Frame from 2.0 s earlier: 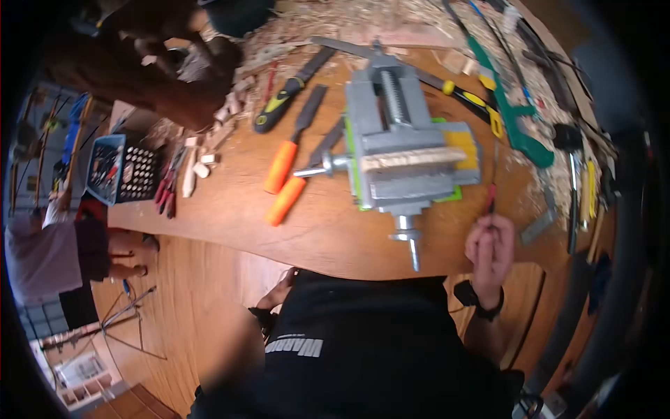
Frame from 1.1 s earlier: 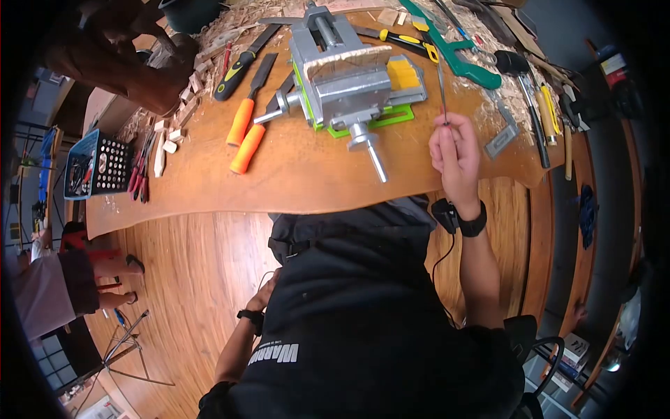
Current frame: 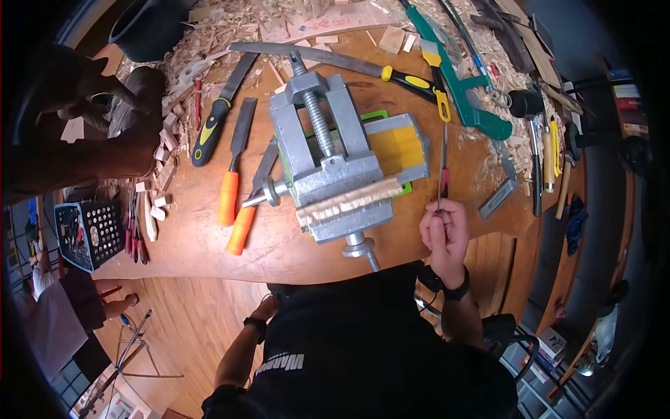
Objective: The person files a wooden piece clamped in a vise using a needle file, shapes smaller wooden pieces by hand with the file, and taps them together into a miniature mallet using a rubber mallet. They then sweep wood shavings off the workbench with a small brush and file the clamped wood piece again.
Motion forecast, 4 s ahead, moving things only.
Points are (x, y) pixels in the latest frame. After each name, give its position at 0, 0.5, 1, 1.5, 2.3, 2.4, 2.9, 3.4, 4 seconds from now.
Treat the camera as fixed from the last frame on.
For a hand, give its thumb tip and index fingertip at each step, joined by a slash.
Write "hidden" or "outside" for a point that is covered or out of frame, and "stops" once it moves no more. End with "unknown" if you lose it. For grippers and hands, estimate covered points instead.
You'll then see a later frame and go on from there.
red-handled needle file: (440, 195) (456, 199) (439, 121) (388, 130) (372, 133) (391, 125) (370, 129) (361, 128) (355, 130)
left hand: (288, 303)/(290, 298) (266, 307)/(264, 301) (302, 230)/(283, 183) (321, 242)/(290, 201) (320, 231)/(294, 209) (320, 231)/(294, 209) (324, 230)/(296, 207) stops
right hand: (432, 218)/(431, 206) (467, 220)/(458, 206) (534, 94)/(503, 89) (392, 32)/(390, 68) (367, 62)/(384, 86) (372, 25)/(391, 67) (361, 54)/(351, 70) (328, 61)/(311, 70) (316, 88)/(296, 85)

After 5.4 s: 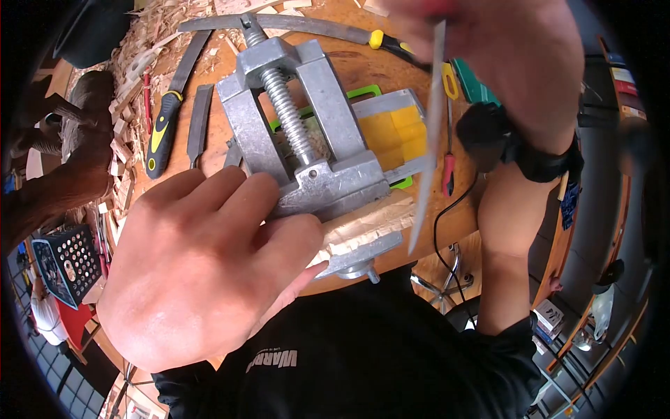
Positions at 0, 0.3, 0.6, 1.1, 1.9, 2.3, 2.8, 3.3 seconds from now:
red-handled needle file: (434, 105) (380, 119) (382, 111) (370, 139) hidden hidden hidden hidden
left hand: (312, 272)/(270, 244) (305, 272)/(270, 246) (306, 271)/(272, 245) (308, 272)/(269, 247) (310, 272)/(267, 248) (311, 272)/(267, 248) (306, 271)/(258, 251) (310, 274)/(261, 250)

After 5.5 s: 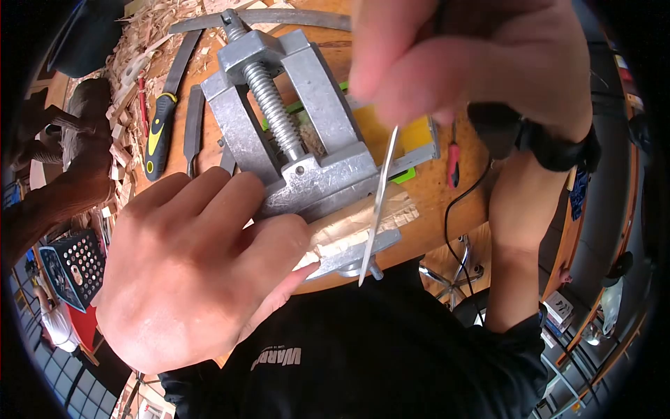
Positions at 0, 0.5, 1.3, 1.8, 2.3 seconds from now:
red-handled needle file: hidden hidden (514, 75) (502, 63) (508, 76)

